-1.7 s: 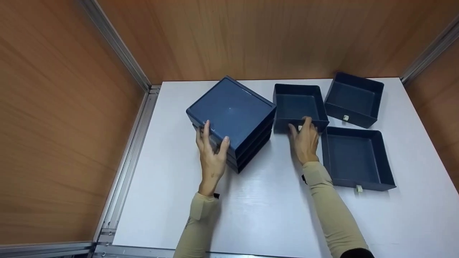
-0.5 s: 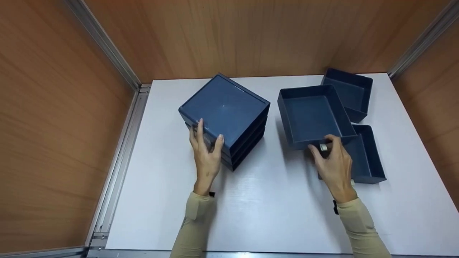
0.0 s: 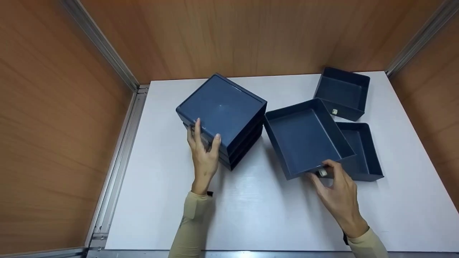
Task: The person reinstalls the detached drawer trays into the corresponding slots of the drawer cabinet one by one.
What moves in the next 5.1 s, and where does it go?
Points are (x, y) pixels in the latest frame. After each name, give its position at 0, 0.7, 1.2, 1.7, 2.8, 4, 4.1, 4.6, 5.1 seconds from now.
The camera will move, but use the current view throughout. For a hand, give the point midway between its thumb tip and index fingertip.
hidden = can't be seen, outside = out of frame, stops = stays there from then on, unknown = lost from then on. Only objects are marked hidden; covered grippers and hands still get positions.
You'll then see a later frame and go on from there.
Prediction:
dark blue drawer tray: (308, 138) (295, 148) (289, 151) (282, 152) (266, 146) (249, 130) stops
right hand: (313, 170) (307, 181) (303, 183) (299, 183) (285, 175) (271, 153) (270, 156) (262, 162) (254, 157)

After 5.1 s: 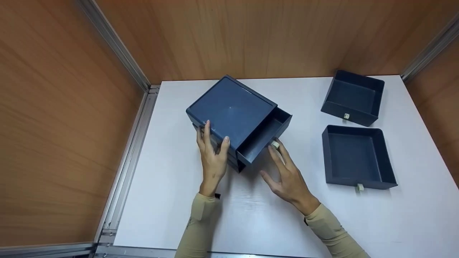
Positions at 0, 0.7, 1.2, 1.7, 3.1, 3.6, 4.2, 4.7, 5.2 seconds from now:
right hand: (262, 160) (251, 153) (247, 152) (248, 152) (301, 152) (322, 159) (347, 172) (353, 177) (347, 181)

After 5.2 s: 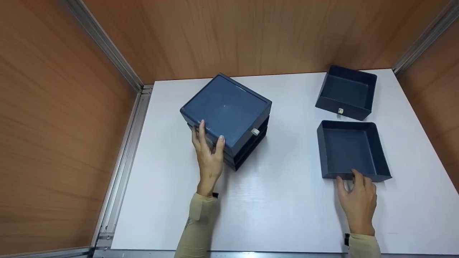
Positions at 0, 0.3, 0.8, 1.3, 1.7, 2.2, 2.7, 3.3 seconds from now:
dark blue drawer tray: (352, 150) (353, 151) (352, 150) (352, 150) (354, 151) (356, 149) (344, 143) (333, 142)

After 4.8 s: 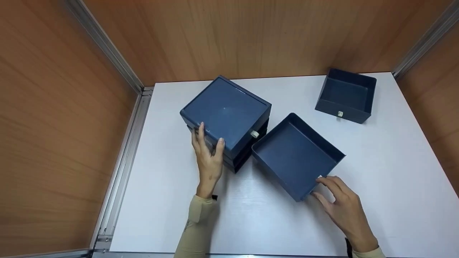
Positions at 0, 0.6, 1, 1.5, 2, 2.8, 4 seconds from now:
dark blue drawer tray: (297, 156) (286, 160) (282, 162) (280, 161) (276, 161) (271, 157) (263, 150)
right hand: (313, 189) (305, 191) (302, 192) (298, 190) (295, 191) (289, 187) (279, 177)

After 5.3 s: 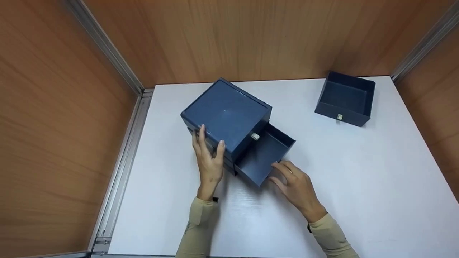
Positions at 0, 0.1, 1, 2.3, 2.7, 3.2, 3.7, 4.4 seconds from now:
dark blue drawer tray: (259, 149) (258, 148) (258, 148) (253, 147) stops
right hand: (267, 172) (267, 172) (270, 172) (255, 159) (250, 156) stops

